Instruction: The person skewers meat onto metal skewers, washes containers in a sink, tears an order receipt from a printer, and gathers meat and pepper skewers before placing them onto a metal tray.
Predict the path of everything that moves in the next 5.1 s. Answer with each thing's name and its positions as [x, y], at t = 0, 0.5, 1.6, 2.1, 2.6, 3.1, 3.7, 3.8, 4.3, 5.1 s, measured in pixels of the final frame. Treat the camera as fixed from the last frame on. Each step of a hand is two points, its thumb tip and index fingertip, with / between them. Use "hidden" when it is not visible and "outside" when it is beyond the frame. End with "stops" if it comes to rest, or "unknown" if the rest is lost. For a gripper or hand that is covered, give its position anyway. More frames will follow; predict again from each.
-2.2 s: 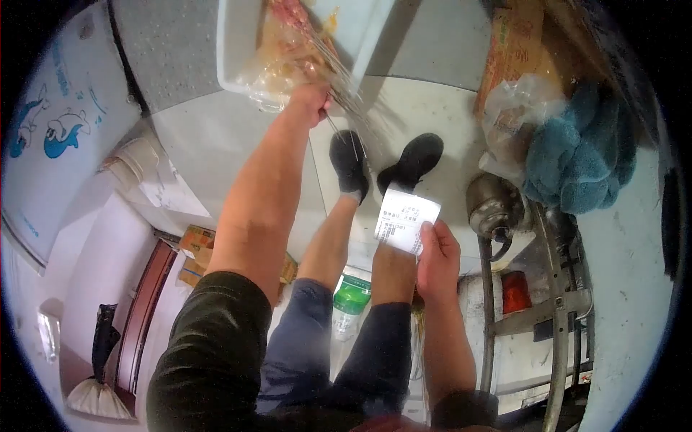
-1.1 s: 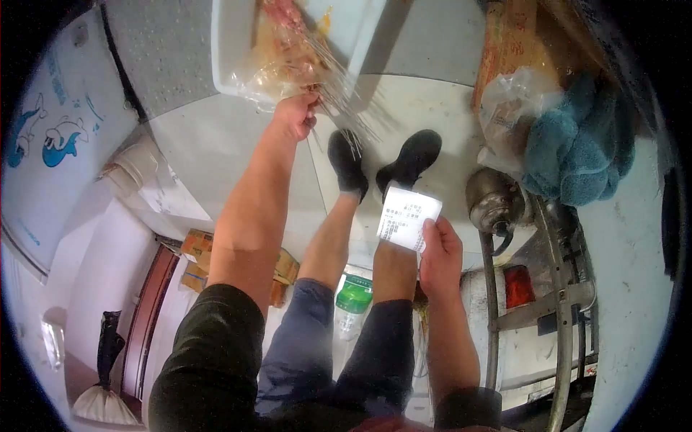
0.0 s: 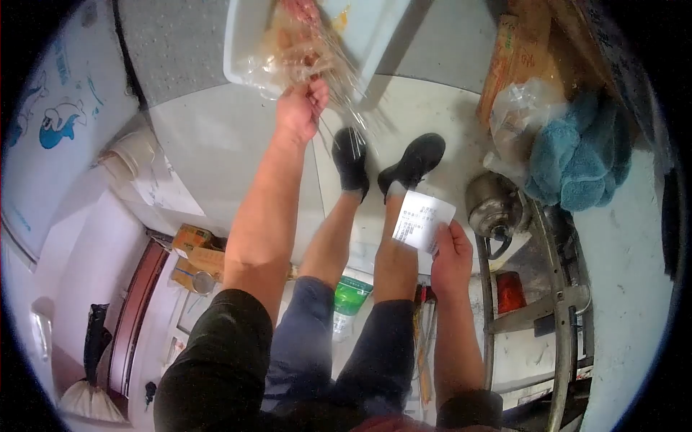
white paper receipt: [423, 222] [424, 222] [422, 245] [412, 276] [392, 427] outside outside outside outside outside
bunch of marinated meat skewers: [295, 58] [278, 60] [265, 118] [223, 152] [86, 224] hidden outside outside [539, 410] [546, 407]
left hand: [307, 83]/[313, 81] [296, 85]/[298, 85] [279, 167]/[286, 169] [242, 213]/[249, 204] [155, 326]/[157, 302] outside outside outside [521, 418]/[524, 414] [519, 418]/[518, 416]
right hand: [440, 227]/[433, 217] [443, 228]/[435, 219] [444, 249]/[435, 240] [438, 286]/[429, 271] outside/[408, 429] outside outside outside outside outside

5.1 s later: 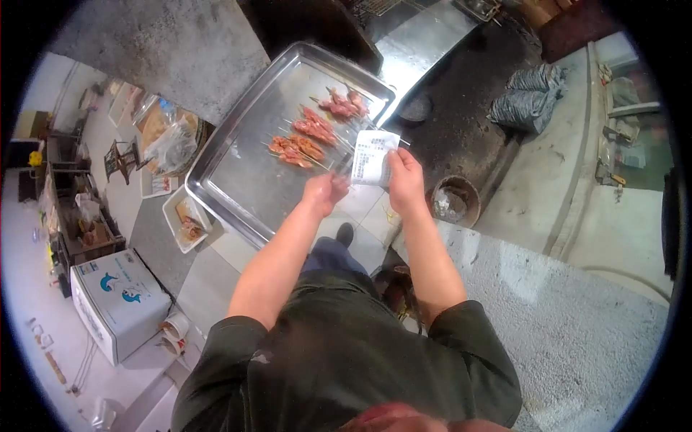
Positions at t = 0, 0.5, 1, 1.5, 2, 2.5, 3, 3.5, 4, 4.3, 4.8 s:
white paper receipt: [373, 158] [291, 167] [170, 250] [116, 281] [85, 282] [71, 274] [62, 236] [55, 205] [53, 172] [53, 148] [60, 118]
left hand: [334, 175]/[341, 177] [225, 225]/[231, 223] [200, 340]/[203, 340] [175, 363]/[177, 362] [168, 371]/[169, 371] [125, 334]/[126, 334] [82, 282]/[84, 282] [63, 243]/[65, 244] [50, 201]/[52, 201] [48, 181]/[49, 181] [50, 156]/[51, 157]
right hand: [391, 152]/[382, 148] [304, 155]/[297, 153] [167, 243]/[168, 238] [111, 274]/[113, 274] [82, 276]/[84, 277] [68, 270]/[70, 270] [60, 232]/[61, 232] [54, 200]/[55, 201] [51, 168]/[53, 168] [52, 144]/[53, 145] [59, 115]/[60, 116]

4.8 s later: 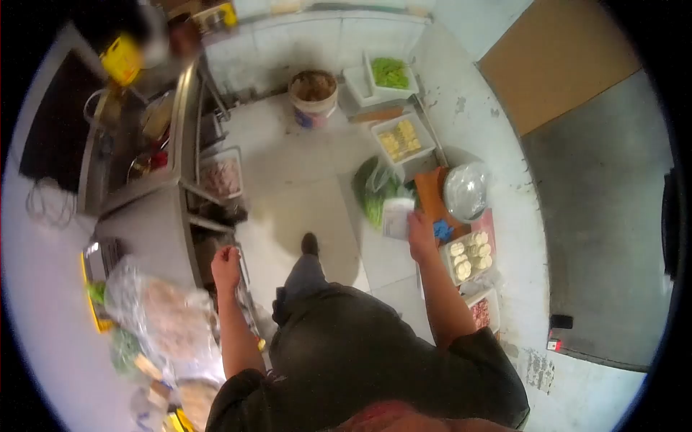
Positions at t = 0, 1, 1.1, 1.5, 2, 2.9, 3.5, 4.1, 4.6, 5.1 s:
white paper receipt: [397, 218] [451, 120] [444, 122] [425, 108] [420, 104] [413, 119] [348, 214] [316, 370] outside outside
bunch of green pepper skewers: hidden hidden hidden hidden [414, 43] [446, 38] [490, 140] [469, 417] outside outside
left hand: [235, 251]/[235, 249] [387, 47]/[386, 50] [393, 51]/[391, 54] [397, 70]/[396, 71] [406, 70]/[404, 72] [421, 64]/[419, 67] [440, 128]/[435, 129] [434, 356]/[429, 353] outside outside
right hand: [411, 217]/[406, 220] [458, 119]/[454, 122] [451, 122]/[447, 124] [433, 108]/[428, 112] [428, 104]/[424, 106] [422, 121]/[415, 124] [350, 223]/[346, 222] [308, 377]/[308, 372] outside outside

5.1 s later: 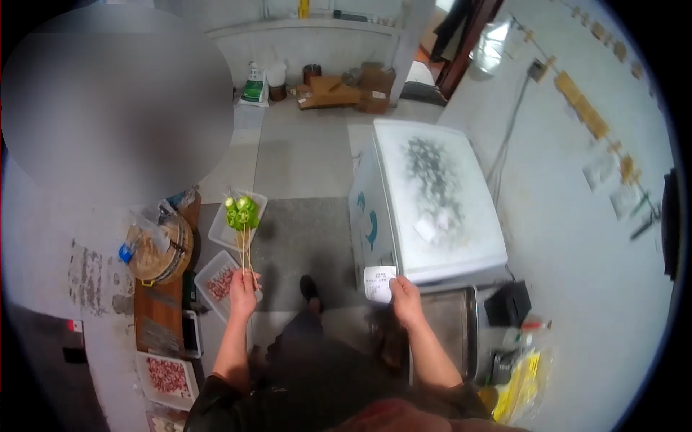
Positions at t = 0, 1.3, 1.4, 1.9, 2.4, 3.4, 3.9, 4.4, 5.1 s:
white paper receipt: [379, 284] [265, 57] [259, 54] [234, 45] [197, 48] [177, 61] [207, 37] [250, 38] [278, 38]
bunch of green pepper skewers: [242, 214] [191, 32] [184, 31] [157, 35] [102, 66] [72, 104] [96, 78] hidden hidden
left hand: [247, 271]/[254, 275] [200, 67]/[200, 68] [193, 64]/[193, 66] [161, 58]/[160, 59] [107, 81]/[106, 82] [74, 112]/[75, 115] [117, 88]/[119, 89] [193, 60]/[193, 61] [246, 63]/[245, 66]
right hand: [392, 282]/[385, 282] [267, 51]/[265, 55] [261, 49]/[259, 52] [235, 41]/[234, 44] [197, 45]/[197, 48] [177, 57]/[179, 59] [210, 33]/[210, 36] [257, 35]/[257, 37] [280, 37]/[281, 38]

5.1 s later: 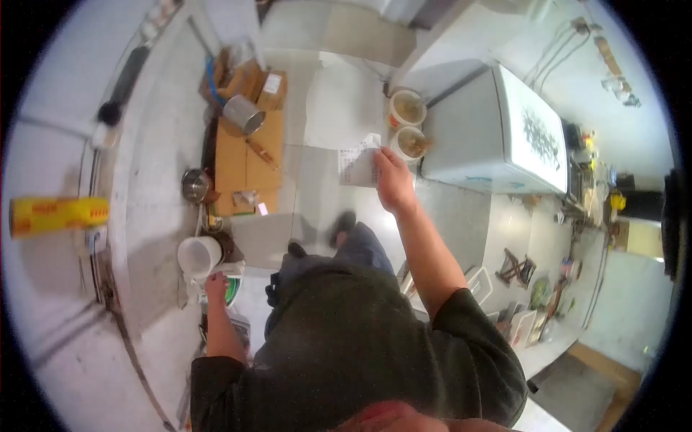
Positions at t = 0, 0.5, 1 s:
white paper receipt: [359, 161] [402, 44] outside
left hand: [220, 271]/[222, 273] [246, 172]/[248, 178] [259, 101]/[260, 106]
right hand: [376, 151]/[366, 150] [416, 41]/[407, 42] outside

